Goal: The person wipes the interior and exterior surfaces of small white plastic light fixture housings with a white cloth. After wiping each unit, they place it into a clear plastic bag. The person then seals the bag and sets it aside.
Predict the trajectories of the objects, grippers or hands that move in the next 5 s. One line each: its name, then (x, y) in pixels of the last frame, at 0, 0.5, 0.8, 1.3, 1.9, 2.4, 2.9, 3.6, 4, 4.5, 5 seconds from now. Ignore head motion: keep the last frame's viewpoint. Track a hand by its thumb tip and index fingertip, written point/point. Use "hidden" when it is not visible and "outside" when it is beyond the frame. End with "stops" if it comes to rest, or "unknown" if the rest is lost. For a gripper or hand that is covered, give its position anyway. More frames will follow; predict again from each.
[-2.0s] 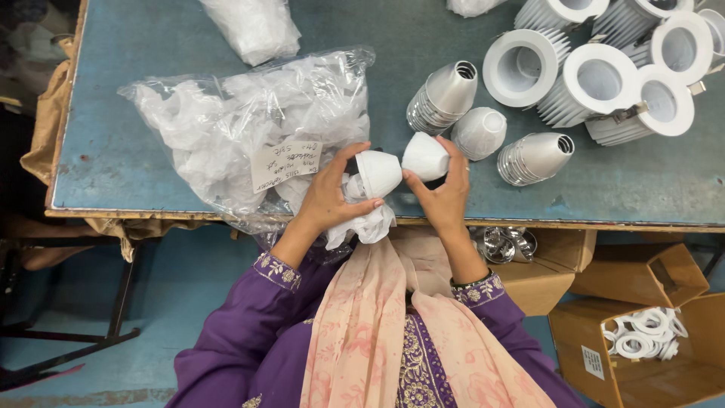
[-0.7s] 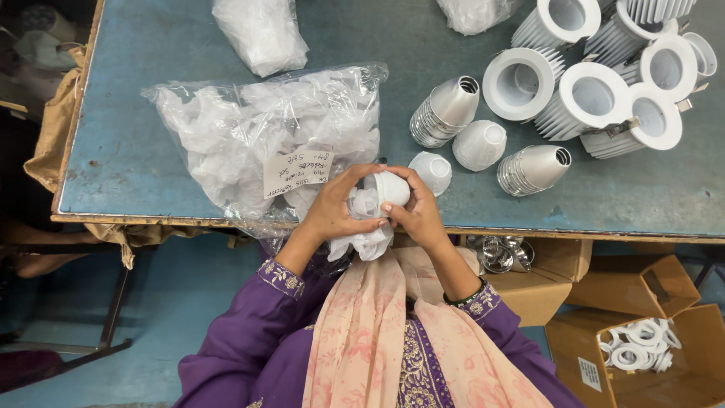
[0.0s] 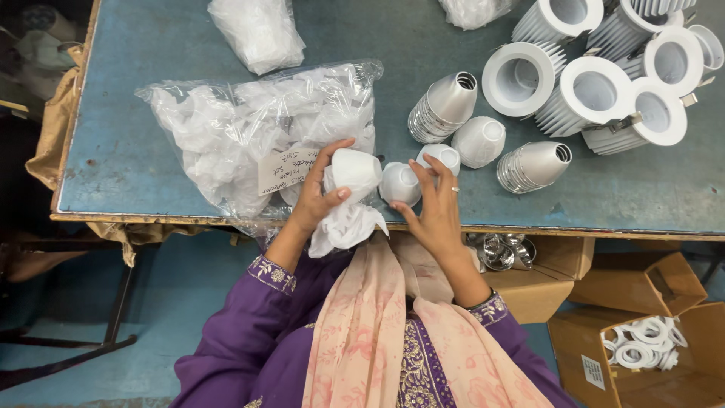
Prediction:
crumpled white tissue wad: (346, 229) (374, 235) (365, 225) (333, 229) (315, 218) (290, 211) (313, 207) (328, 229) (331, 218) (336, 207) (342, 207)
labelled clear plastic bag of tissue: (266, 142) (261, 134) (265, 131) (327, 115) (304, 109) stops
tissue-wrapped silver reflector cup: (355, 172) (392, 192) (402, 184) (339, 173) (327, 168) (337, 178) (351, 178) (344, 193) (348, 187) (361, 191) (361, 182)
left hand: (347, 194)/(350, 143) (390, 205)/(392, 167) (356, 185)/(374, 179) (341, 183)/(335, 172) (323, 175)/(322, 169) (309, 165)/(316, 159) (332, 164)/(338, 155) (341, 195)/(333, 168) (319, 172)/(318, 173) (319, 159)/(324, 172) (319, 160)/(326, 161)
right hand: (391, 202)/(412, 161) (397, 188)/(388, 161) (447, 164)/(400, 154) (340, 182)/(337, 150) (322, 165)/(320, 149) (354, 177)/(344, 160) (359, 169)/(360, 156) (357, 191)/(349, 171) (358, 184)/(354, 167) (366, 187)/(372, 169) (369, 174)/(365, 154)

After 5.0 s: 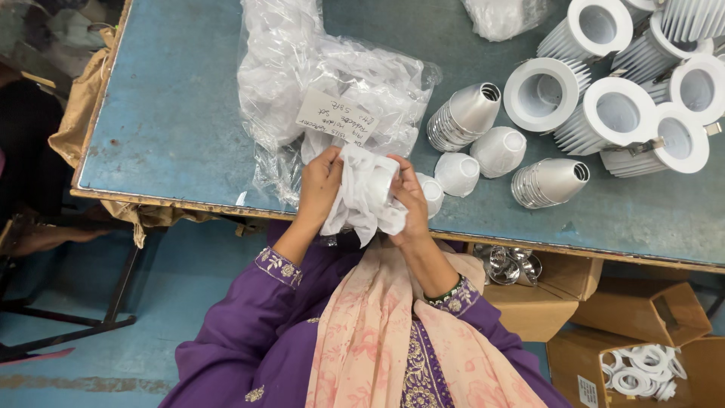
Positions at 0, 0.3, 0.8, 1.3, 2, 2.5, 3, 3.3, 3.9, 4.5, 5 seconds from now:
crumpled white tissue wad: (360, 204) (357, 195) (340, 192) (356, 187) (360, 189) (365, 187) (360, 206) (351, 213) (357, 206) (361, 228) (361, 224)
tissue-wrapped silver reflector cup: (382, 181) (382, 182) (374, 172) (464, 163) (567, 172) stops
tissue-wrapped silver reflector cup: (427, 195) (427, 195) (427, 195) (427, 195) (427, 195) (422, 198) (407, 153) (375, 169) (393, 161) (402, 159) (389, 163)
left hand: (343, 156)/(349, 158) (336, 150)/(342, 155) (325, 146)/(333, 153) (327, 144)/(332, 158) (324, 157)/(337, 156) (347, 170)/(337, 167) (348, 178)/(351, 180) (371, 180)/(349, 152) (348, 172)/(356, 160) (364, 212)/(369, 207) (372, 195)/(362, 177)
right hand: (393, 174)/(389, 154) (391, 196)/(395, 175) (372, 200)/(368, 157) (460, 171)/(488, 140) (521, 181)/(554, 175) (409, 214)/(435, 179) (446, 153)/(401, 134) (390, 170)/(383, 147) (410, 160)/(399, 148) (426, 163)/(411, 148) (403, 177)/(404, 145)

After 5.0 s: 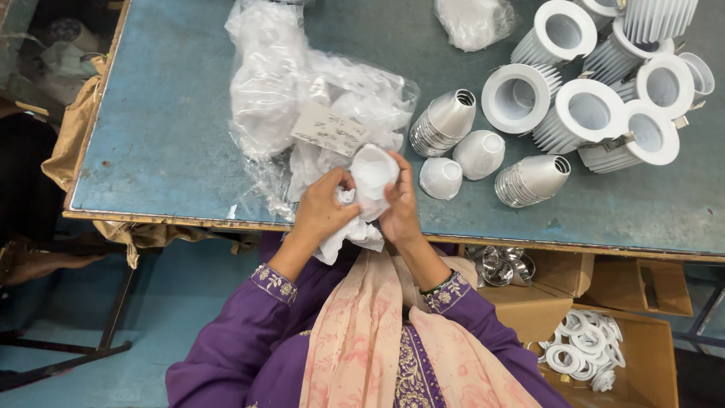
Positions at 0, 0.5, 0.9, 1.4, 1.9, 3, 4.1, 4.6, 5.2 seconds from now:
crumpled white tissue wad: (351, 232) (348, 217) (348, 226) (340, 212) (342, 202) (354, 190) (354, 192) (356, 190) (356, 206)
tissue-wrapped silver reflector cup: (375, 171) (380, 173) (376, 173) (374, 200) (370, 180) (556, 170) (544, 167) (552, 174) (552, 174)
tissue-wrapped silver reflector cup: (441, 178) (441, 178) (441, 178) (441, 178) (441, 178) (441, 178) (441, 178) (442, 170) (459, 160)
left hand: (360, 203)/(349, 186) (342, 179)/(333, 177) (346, 190)/(341, 171) (313, 162)/(315, 164) (312, 162)/(314, 164) (318, 157)/(315, 162) (320, 159)/(317, 162) (325, 164)/(323, 161) (350, 194)/(336, 185)
right hand: (389, 184)/(389, 153) (406, 170)/(382, 158) (400, 167)/(379, 157) (379, 191)/(361, 179) (375, 188)/(390, 165) (570, 193)/(566, 184) (538, 186)/(558, 177) (442, 185)/(464, 164) (487, 176)/(456, 143)

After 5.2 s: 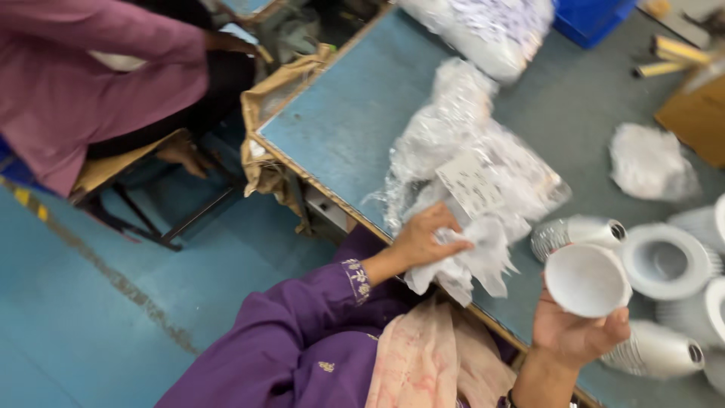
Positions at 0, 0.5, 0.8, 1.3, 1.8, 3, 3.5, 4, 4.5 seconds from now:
crumpled white tissue wad: (464, 261) (451, 274) (439, 275) (455, 268) (437, 277) (443, 273) (459, 264) (471, 249) (459, 253)
tissue-wrapped silver reflector cup: (587, 281) (490, 248) (473, 245) (485, 244) (477, 241) (497, 248) (491, 259) hidden hidden
left hand: (467, 248)/(457, 233) (467, 235)/(452, 229) (468, 256)/(470, 229) (466, 232)/(468, 224) (467, 256)/(470, 234) (468, 254)/(472, 242) (473, 237)/(466, 226) (465, 224)/(462, 211) (458, 221)/(456, 206)
right hand: (622, 314)/(598, 265) (521, 264)/(505, 237) (469, 262)/(487, 229) (502, 258)/(500, 234) (460, 255)/(489, 230) (509, 250)/(505, 233) (522, 247)/(485, 221) (512, 266)/(549, 257) (515, 278)/(531, 272)

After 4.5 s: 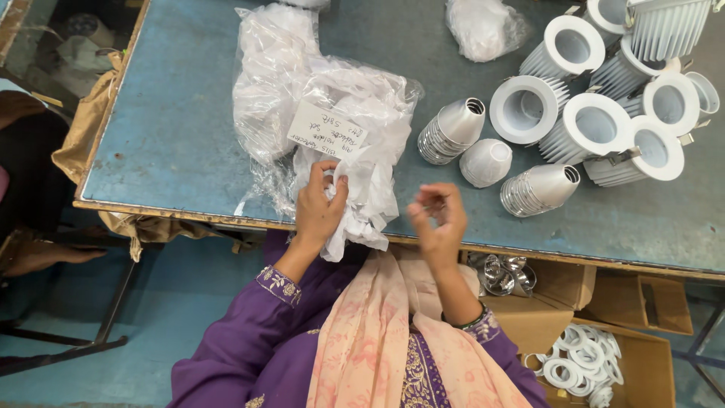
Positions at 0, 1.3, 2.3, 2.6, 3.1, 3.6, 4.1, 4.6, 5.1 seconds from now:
crumpled white tissue wad: (360, 206) (364, 208) (378, 193) (375, 198) (390, 201) (391, 205) (357, 233) (358, 230) (353, 242)
tissue-wrapped silver reflector cup: hidden (368, 188) (564, 170) (570, 180) stops
tissue-wrapped silver reflector cup: (489, 160) (489, 160) (489, 160) (489, 160) (493, 166) (505, 177) (393, 169) (376, 184) (363, 194)
left hand: (344, 179)/(334, 165) (348, 180)/(342, 169) (349, 176)/(346, 172) (347, 180)/(348, 173) (360, 186)/(358, 178) (361, 196)/(359, 189) (362, 196)/(347, 193) (369, 193)/(349, 161) (379, 223)/(363, 163)
right hand: (413, 203)/(423, 191) (383, 189)/(379, 170) (531, 187)/(573, 153) (500, 175)/(535, 149) (464, 161)/(512, 135) (487, 209)/(523, 155) (435, 156)/(388, 145) (401, 171)/(376, 164) (366, 189)/(364, 170)

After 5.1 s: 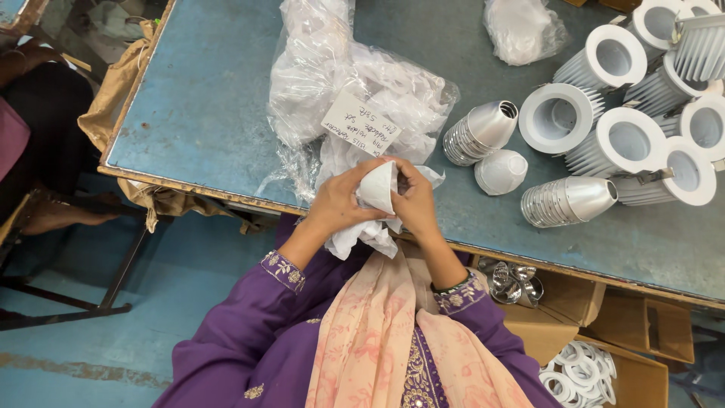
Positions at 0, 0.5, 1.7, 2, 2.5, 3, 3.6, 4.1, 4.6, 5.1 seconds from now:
crumpled white tissue wad: (365, 233) (370, 235) (368, 229) (368, 227) (370, 221) (366, 226) (370, 219) (378, 208) (386, 200) (390, 185)
tissue-wrapped silver reflector cup: (379, 187) (380, 189) (365, 180) (358, 178) (369, 191) (382, 194) (399, 179) (406, 178) (440, 174) (662, 194)
left hand: (393, 218)/(383, 156) (398, 222)/(383, 155) (370, 208)/(364, 150) (356, 203)/(361, 149) (367, 219)/(370, 159) (372, 218)/(377, 175) (378, 198)/(367, 167) (373, 180)/(364, 181) (364, 179)/(357, 183) (363, 174)/(352, 180)
right hand: (383, 182)/(383, 163) (394, 176)/(391, 160) (406, 216)/(406, 209) (407, 221)/(402, 216) (405, 185)/(418, 146) (397, 198)/(392, 187) (405, 187)/(411, 174) (408, 188)/(419, 191) (456, 175)/(457, 184) (651, 200)/(681, 206)

